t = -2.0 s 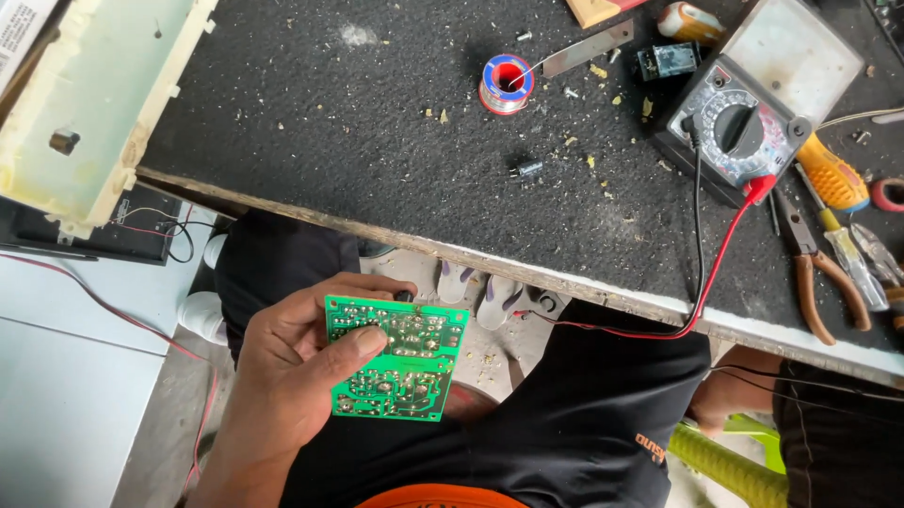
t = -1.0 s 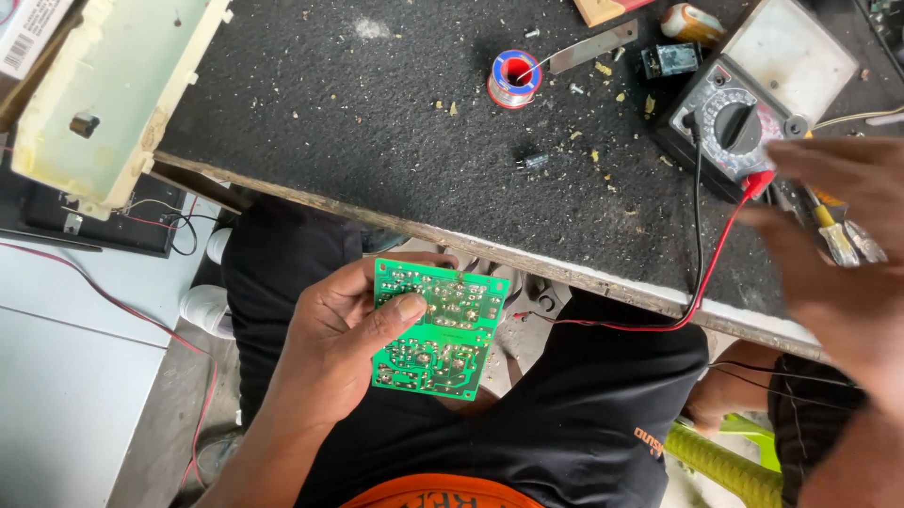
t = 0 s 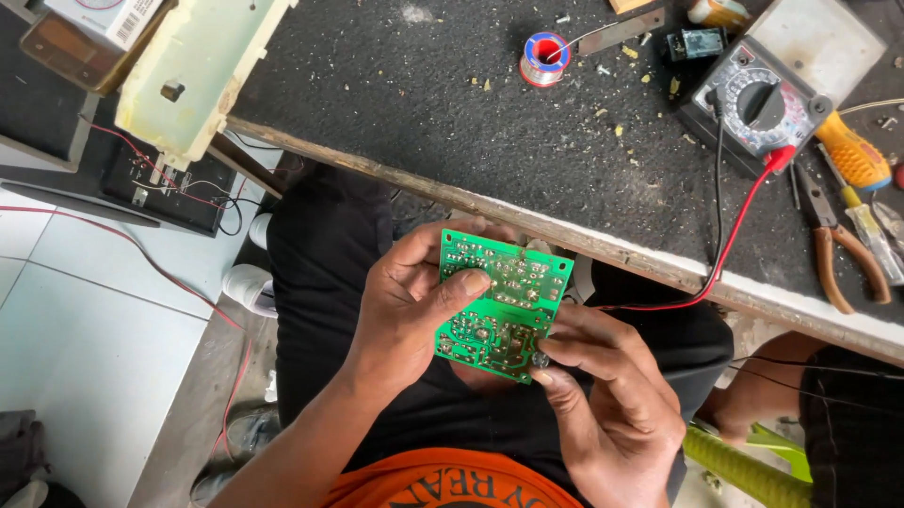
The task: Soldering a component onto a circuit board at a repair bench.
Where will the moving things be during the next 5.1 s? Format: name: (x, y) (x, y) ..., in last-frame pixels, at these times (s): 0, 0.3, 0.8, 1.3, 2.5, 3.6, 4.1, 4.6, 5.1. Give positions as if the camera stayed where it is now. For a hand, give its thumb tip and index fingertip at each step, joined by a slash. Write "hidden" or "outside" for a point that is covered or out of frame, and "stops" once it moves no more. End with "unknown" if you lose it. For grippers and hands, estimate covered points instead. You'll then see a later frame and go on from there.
green circuit board: (500, 306) (526, 320) (529, 317) (500, 366) (519, 367) (527, 376) stops
small black capacitor: (538, 360) (551, 367) (553, 439) outside (583, 375) (572, 371) (555, 381) (552, 383) (548, 386)
left hand: (482, 282)/(481, 232) (511, 309)/(492, 247) (545, 395)/(504, 233) (462, 408)/(520, 249) (490, 390)/(542, 278) (511, 397)/(556, 293) (509, 413)/(554, 296) (514, 419)/(549, 295) (511, 426)/(545, 294)
right hand: (539, 368)/(547, 352) (552, 374)/(563, 362) (509, 401)/(524, 394) outside/(555, 476) (591, 399)/(602, 375) (577, 398)/(601, 398) (563, 409)/(589, 394) (570, 416)/(584, 399) (578, 418)/(572, 408)

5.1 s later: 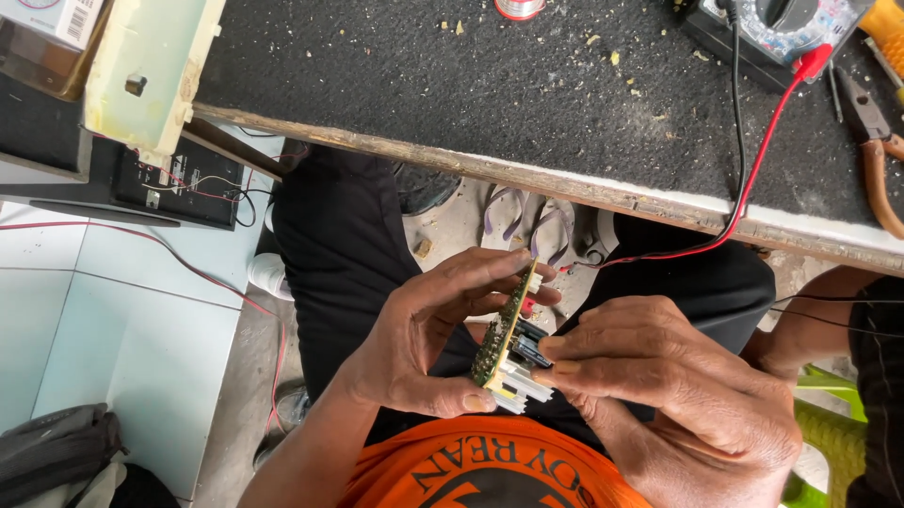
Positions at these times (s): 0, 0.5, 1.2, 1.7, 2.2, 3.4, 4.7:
green circuit board: (506, 339) (503, 339) (521, 332) (567, 355) (566, 350) (501, 306) (542, 341)
small black capacitor: (530, 351) (523, 354) (545, 352) (596, 375) (593, 375) (558, 296) hidden
left hand: (486, 398)/(524, 252) (483, 400)/(525, 266) (493, 389)/(535, 264) (527, 419)/(581, 283) (541, 433)/(581, 288) (563, 367)/(484, 239) (556, 323)/(566, 278)
right hand: (560, 384)/(554, 374) (568, 377)/(548, 379) (577, 379)/(562, 375) (642, 403)/(619, 407) (642, 398)/(612, 411) (587, 400)/(621, 289) (593, 343)/(582, 302)

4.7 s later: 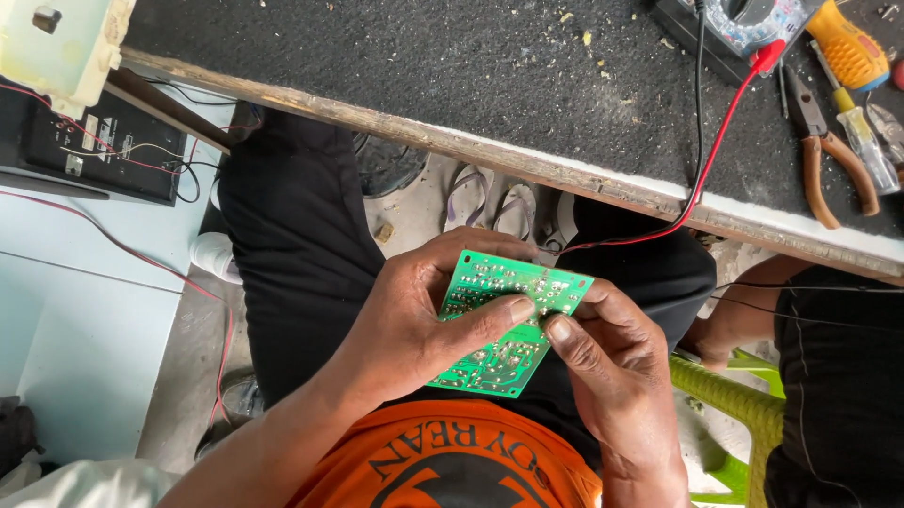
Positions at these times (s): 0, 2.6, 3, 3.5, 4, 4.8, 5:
green circuit board: (506, 325) (542, 60) outside outside outside outside outside
wooden-handled soldering iron: hidden outside (763, 76) (702, 84) (691, 75) (676, 94) (677, 96)
left hand: (522, 305)/(533, 261) (554, 13)/outside outside outside outside outside outside
right hand: (556, 326)/(546, 286) outside (753, 116)/(804, 69) (678, 121)/(731, 90) (669, 114)/(714, 87) (656, 138)/(704, 95) (660, 135)/(705, 105)

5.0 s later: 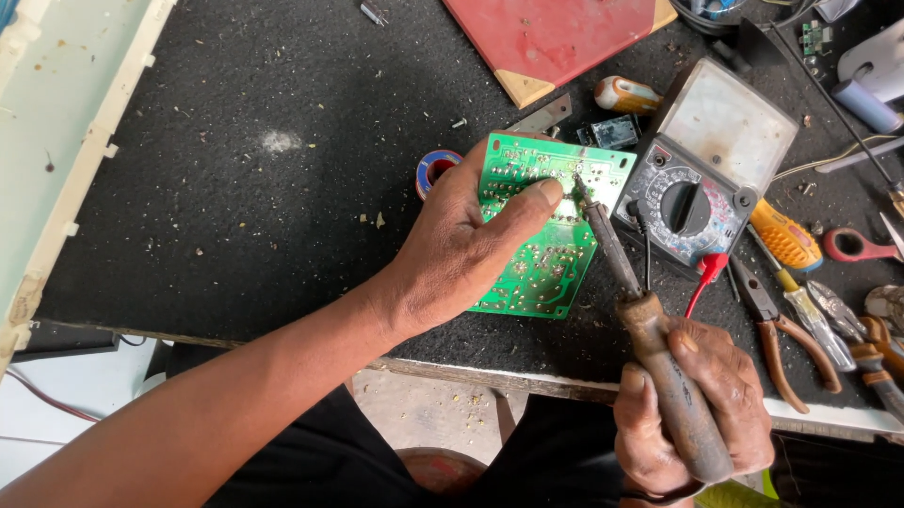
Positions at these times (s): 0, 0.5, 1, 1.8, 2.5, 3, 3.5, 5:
wooden-handled soldering iron: (648, 330) (655, 320) (659, 317) (670, 316) (669, 318) (670, 320) (681, 321) (673, 313)
left hand: (551, 187)/(565, 166) (547, 187)/(555, 171) (544, 186)/(558, 154) (549, 194)/(561, 167) (552, 193)/(557, 180) (552, 195)/(559, 184) (553, 200)/(559, 178) (551, 200)/(555, 175)
right hand: (638, 374)/(678, 343) (653, 371)/(694, 328) (654, 368)/(695, 321) (663, 375)/(713, 331) (661, 381)/(712, 332) (663, 382)/(715, 332) (679, 388)/(725, 334) (669, 384)/(719, 323)

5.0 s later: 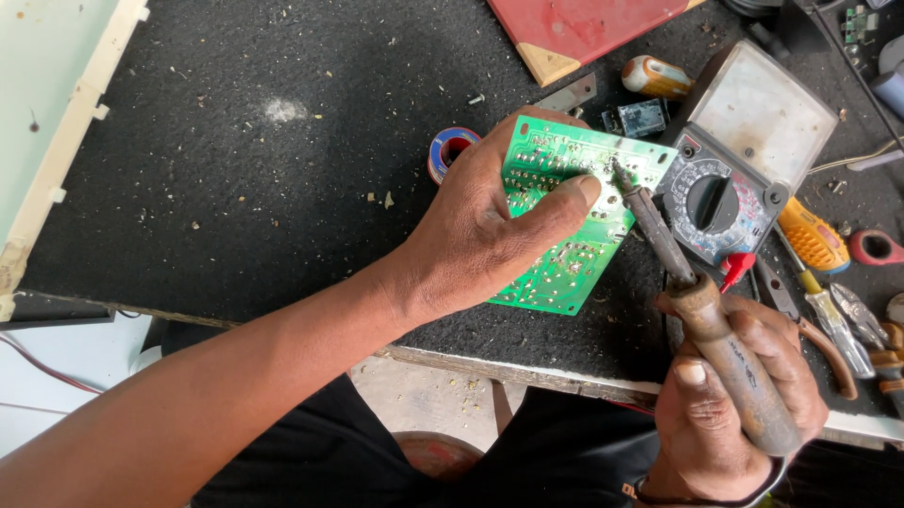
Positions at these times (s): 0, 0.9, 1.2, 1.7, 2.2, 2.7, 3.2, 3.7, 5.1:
left hand: (588, 182)/(591, 155) (574, 164)/(593, 155) (579, 164)/(591, 153) (572, 153)/(590, 153) (580, 166)/(591, 161) (583, 166)/(593, 157) (584, 171)/(599, 159) (576, 204)/(591, 162) (572, 197)/(583, 155)
right hand: (692, 382)/(750, 321) (690, 383)/(748, 324) (689, 383)/(748, 324) (686, 384)/(747, 327) (680, 382)/(739, 330) (679, 383)/(740, 333) (698, 394)/(747, 343) (699, 393)/(743, 340) (694, 387)/(735, 327)

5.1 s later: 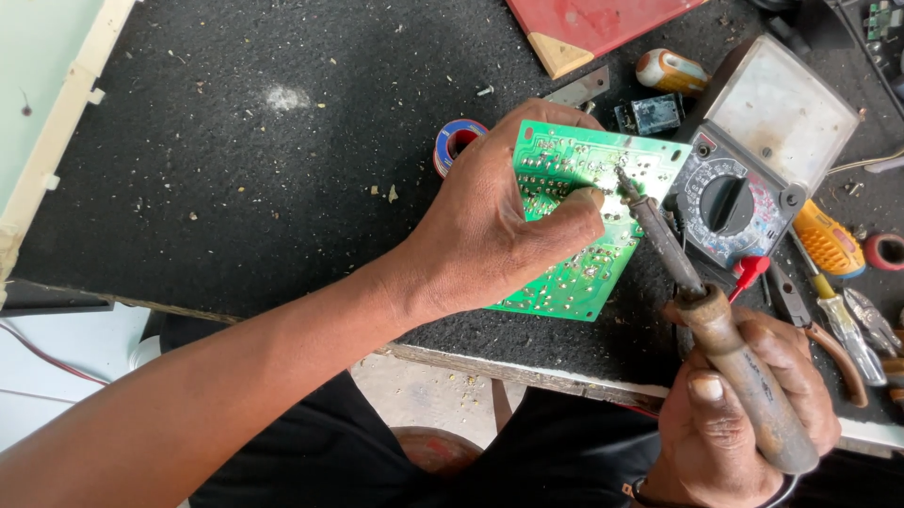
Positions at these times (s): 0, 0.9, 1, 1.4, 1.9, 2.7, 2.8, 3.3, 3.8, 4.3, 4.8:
wooden-handled soldering iron: (710, 319) (728, 324) (727, 325) (719, 323) (718, 321) (717, 320) (719, 322) (721, 326) (724, 327) (723, 334) (715, 340)
left hand: (587, 195)/(599, 151) (591, 203)/(604, 153) (591, 204)/(606, 154) (592, 207)/(610, 162) (595, 205)/(607, 165) (599, 180)/(607, 157) (603, 172)/(609, 159) (602, 173)/(614, 161) (600, 176)/(615, 164) (605, 177)/(615, 171) (599, 186)/(613, 175)
right hand: (704, 392)/(747, 331) (726, 400)/(776, 346) (722, 401)/(773, 345) (714, 397)/(759, 344) (713, 396)/(760, 337) (710, 393)/(761, 337) (713, 397)/(767, 344) (721, 404)/(774, 353) (723, 400)/(771, 347) (718, 409)/(770, 355) (711, 416)/(763, 364)

